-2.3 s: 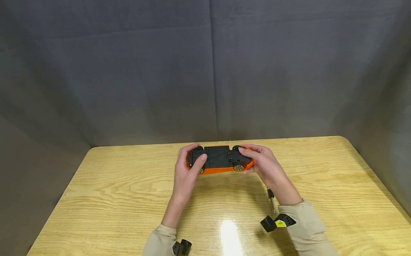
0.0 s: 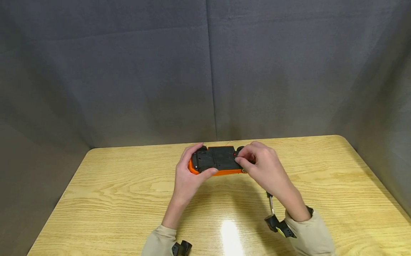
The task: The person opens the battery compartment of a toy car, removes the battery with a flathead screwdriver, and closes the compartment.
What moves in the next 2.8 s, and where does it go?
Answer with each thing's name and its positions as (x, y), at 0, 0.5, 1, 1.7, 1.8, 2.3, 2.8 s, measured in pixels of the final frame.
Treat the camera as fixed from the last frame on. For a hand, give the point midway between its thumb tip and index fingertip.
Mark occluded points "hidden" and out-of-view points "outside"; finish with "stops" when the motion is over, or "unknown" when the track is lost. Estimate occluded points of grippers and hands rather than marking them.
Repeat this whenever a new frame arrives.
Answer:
right hand: (237, 160) (238, 160) (237, 162) (240, 161) (239, 161) (234, 151) (234, 149)

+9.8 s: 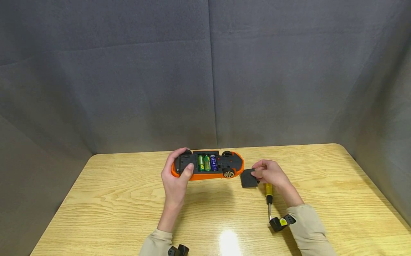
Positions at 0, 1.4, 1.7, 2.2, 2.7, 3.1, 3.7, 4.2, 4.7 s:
yellow-handled flathead screwdriver: (269, 195) (269, 195) (269, 195) (269, 195) (269, 195) (269, 195) (272, 193) (276, 193) (278, 191)
right hand: (250, 169) (253, 173) (254, 171) (261, 165) (266, 165) (275, 166) (271, 176) stops

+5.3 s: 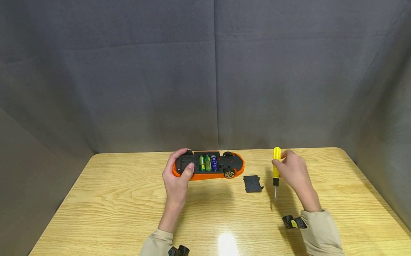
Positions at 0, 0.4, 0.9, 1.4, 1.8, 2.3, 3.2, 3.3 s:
yellow-handled flathead screwdriver: (276, 173) (278, 157) (285, 144) (285, 139) (275, 140) (259, 142) (250, 142) (250, 142)
left hand: (192, 156) (192, 156) (192, 156) (192, 156) (193, 156) (197, 157) (202, 159) (202, 159)
right hand: (274, 158) (281, 144) (292, 137) (294, 133) (284, 134) (269, 138) (256, 137) (256, 137)

